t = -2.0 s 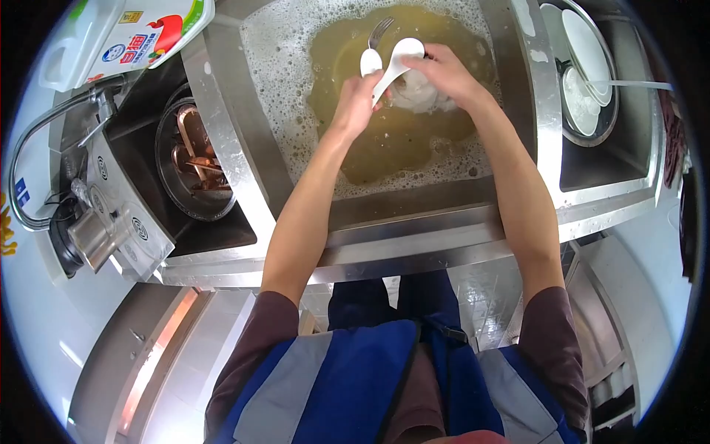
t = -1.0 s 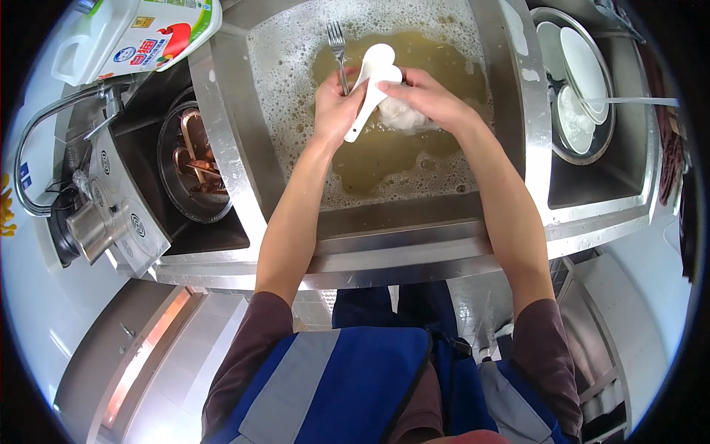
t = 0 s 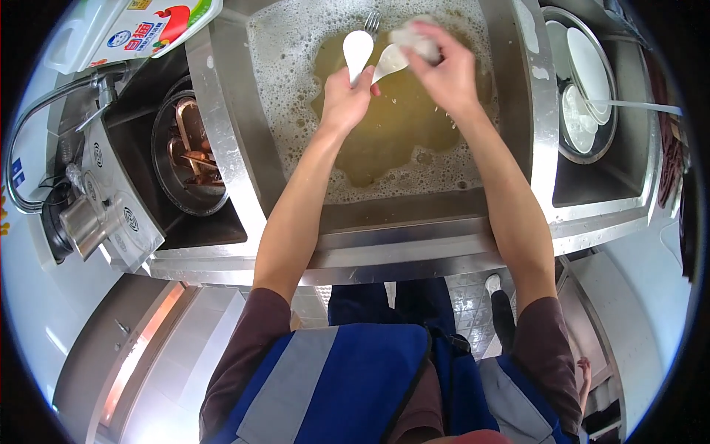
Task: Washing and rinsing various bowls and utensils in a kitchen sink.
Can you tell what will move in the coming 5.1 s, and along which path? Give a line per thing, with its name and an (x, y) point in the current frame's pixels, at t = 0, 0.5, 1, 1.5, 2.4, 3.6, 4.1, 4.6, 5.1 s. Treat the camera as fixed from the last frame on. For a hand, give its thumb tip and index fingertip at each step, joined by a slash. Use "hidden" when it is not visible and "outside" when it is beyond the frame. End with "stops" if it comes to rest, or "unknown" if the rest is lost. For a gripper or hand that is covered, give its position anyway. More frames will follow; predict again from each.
bunch of white soup spoons and a metal fork: (367, 58) (366, 55) (377, 59) (386, 55) (384, 60) (416, 73) (418, 55) (393, 79) (378, 78)
white dishcloth: (416, 43) (401, 68) (401, 76) (419, 65) (429, 69) (453, 43) (431, 75) (411, 51) (431, 54)
left hand: (371, 73)/(373, 85) (376, 76)/(368, 71) (380, 80)/(368, 73) (383, 81)/(374, 71) (390, 74)/(392, 81) (409, 90)/(400, 90) (396, 89)/(391, 70) (385, 100)/(383, 90) (373, 98)/(372, 89)
right hand: (411, 51)/(419, 32) (403, 74)/(395, 60) (406, 76)/(401, 66) (419, 72)/(405, 56) (425, 42)/(419, 32) (460, 32)/(460, 23) (445, 43)/(437, 37) (414, 77)/(400, 73) (397, 66)/(381, 59)

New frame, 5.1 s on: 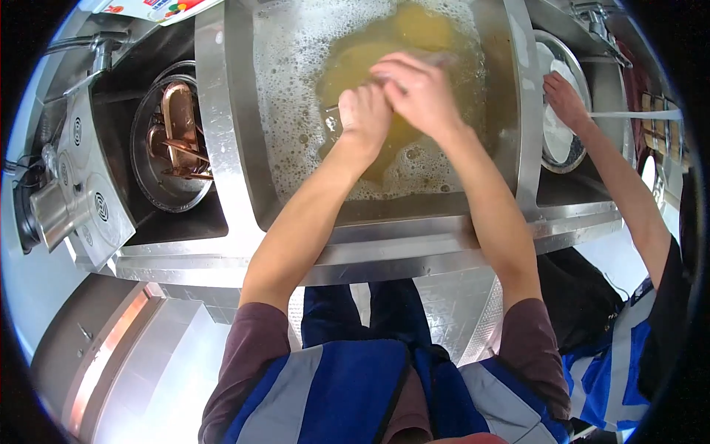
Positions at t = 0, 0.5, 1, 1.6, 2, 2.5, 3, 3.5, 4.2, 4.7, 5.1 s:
bunch of white soup spoons and a metal fork: (375, 82) (379, 70) (409, 101) (372, 99) (355, 72) (568, 58) hidden hidden hidden hidden hidden
white dishcloth: (434, 61) (447, 59) (415, 68) (389, 71) (419, 75) (416, 79) (414, 83) (412, 101) (425, 111) (434, 118) (430, 84)
small white bowl: hidden hidden hidden hidden hidden hidden (437, 21) (437, 21) (442, 37) (386, 10) outside
left hand: (367, 101)/(367, 93) (374, 81)/(371, 95) (405, 107)/(403, 119) (365, 109)/(362, 119) (346, 84)/(325, 89) (563, 69)/(550, 79) (524, 95)/(505, 80) (336, 70)/(334, 57) (413, 45)/(417, 29) (337, 51)/(337, 15) (312, 53)/(349, 19)
right hand: (400, 70)/(386, 61) (447, 51)/(444, 46) (419, 58)/(418, 50) (387, 84)/(386, 75) (436, 69)/(439, 53) (560, 129)/(563, 117) (433, 99)/(432, 84) (420, 101)/(416, 91) (445, 88)/(454, 73) (429, 121)/(435, 102) (431, 77)/(432, 68)

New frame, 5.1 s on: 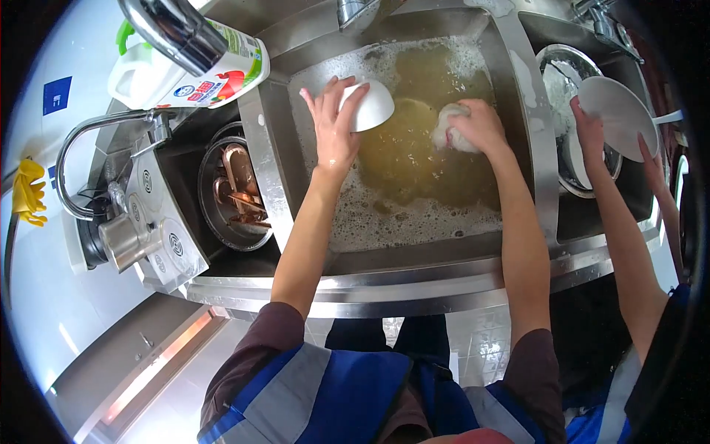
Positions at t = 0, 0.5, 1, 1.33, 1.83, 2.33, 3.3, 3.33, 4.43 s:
white dishcloth: (455, 128) (421, 122) (427, 139) (426, 164) (417, 129) (404, 143) hidden hidden (410, 125)
small white bowl: (366, 105) (399, 129) (416, 145) (409, 153) (418, 149) (430, 148) (440, 143) (420, 145) (408, 148)
left hand: (341, 122)/(365, 87) (396, 138)/(394, 116) (408, 116)/(427, 124) (403, 126)/(423, 131) (400, 121)/(430, 126) (382, 127)/(405, 130) (414, 124)/(433, 126) (409, 124)/(427, 125) (394, 121)/(419, 124)
right hand: (454, 122)/(456, 110) (418, 134)/(417, 105) (421, 146)/(416, 130) (418, 150)/(416, 136) (415, 147)/(413, 138) (403, 155)/(406, 145) (416, 147)/(418, 142) (416, 148)/(415, 141) (407, 142)/(409, 138)

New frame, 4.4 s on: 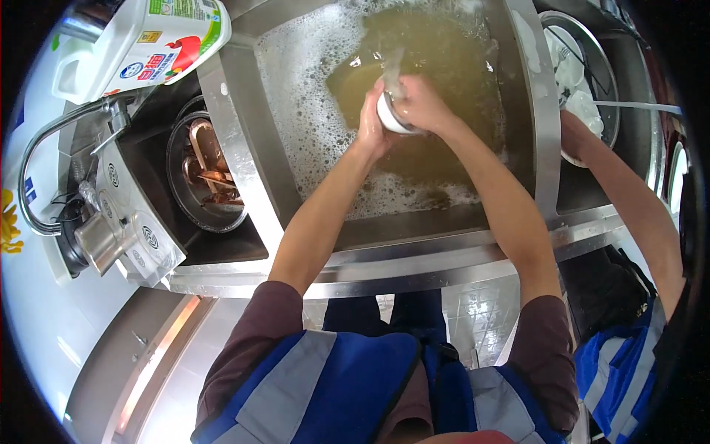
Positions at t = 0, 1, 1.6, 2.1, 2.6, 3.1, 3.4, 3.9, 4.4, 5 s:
white dishcloth: (394, 84) (428, 66) (372, 117) (403, 74) (418, 95) (381, 76) (389, 89) (420, 64) (391, 68) (391, 96)
small white bowl: (398, 110) (406, 101) (385, 89) (388, 88) (404, 113) (379, 99) (375, 93) (414, 91) (377, 86) (382, 89)
left hand: (376, 80)/(403, 83) (377, 78)/(390, 79) (357, 81)/(370, 77) (356, 72)/(382, 59) (371, 84)/(385, 85) (355, 80)/(356, 74) (399, 94)/(383, 67) (406, 96)/(390, 80) (377, 75)/(361, 64) (379, 105)/(378, 65)
right hand: (391, 103)/(392, 98) (424, 62)/(421, 56) (392, 132)/(382, 117) (422, 65)/(414, 38) (420, 77)/(417, 88) (399, 56)/(383, 58) (394, 79)/(380, 79) (404, 90)/(392, 81) (383, 92)/(385, 77) (384, 98)/(385, 73)

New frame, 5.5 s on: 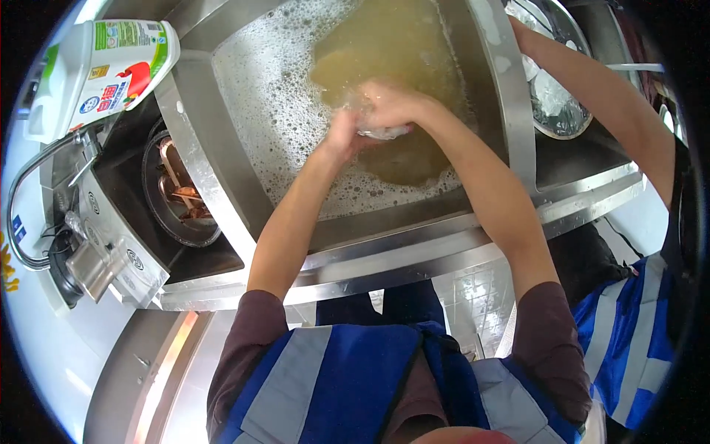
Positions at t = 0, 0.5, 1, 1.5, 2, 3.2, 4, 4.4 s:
white dishcloth: (364, 109) (343, 89) (368, 134) hidden hidden hidden hidden hidden
small white bowl: (380, 120) (373, 65) (337, 58) (376, 21) hidden (551, 39) (579, 49) (579, 49)
left hand: (368, 108)/(379, 104) (343, 95)/(343, 68) (282, 91)/(294, 48) (285, 56)/(330, 12) outside (504, 28)/(495, 22) (321, 94)/(308, 82) (340, 144)/(329, 138)
right hand: (366, 123)/(359, 104) (344, 96)/(340, 75) (364, 127)/(345, 123) (378, 121)/(373, 114) (435, 122)/(430, 113) (555, 150)/(557, 136) (420, 103)/(419, 93) (413, 156)/(415, 149)

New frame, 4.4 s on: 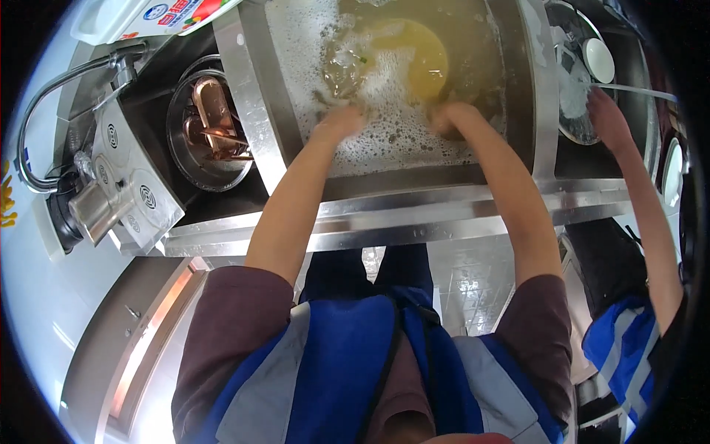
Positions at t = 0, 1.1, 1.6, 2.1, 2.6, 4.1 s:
white dishcloth: hidden hidden hidden (445, 96) (422, 125) (444, 96)
left hand: (369, 110)/(358, 103) (401, 45)/(395, 32) (402, 29)/(392, 20) (328, 31)/(324, 32) (327, 77)/(320, 79) (348, 68)/(348, 57)
right hand: (438, 131)/(439, 126) (426, 21)/(434, 15) (452, 46)/(458, 35) (429, 83)/(433, 80) (406, 120)/(416, 121) (442, 88)/(432, 75)

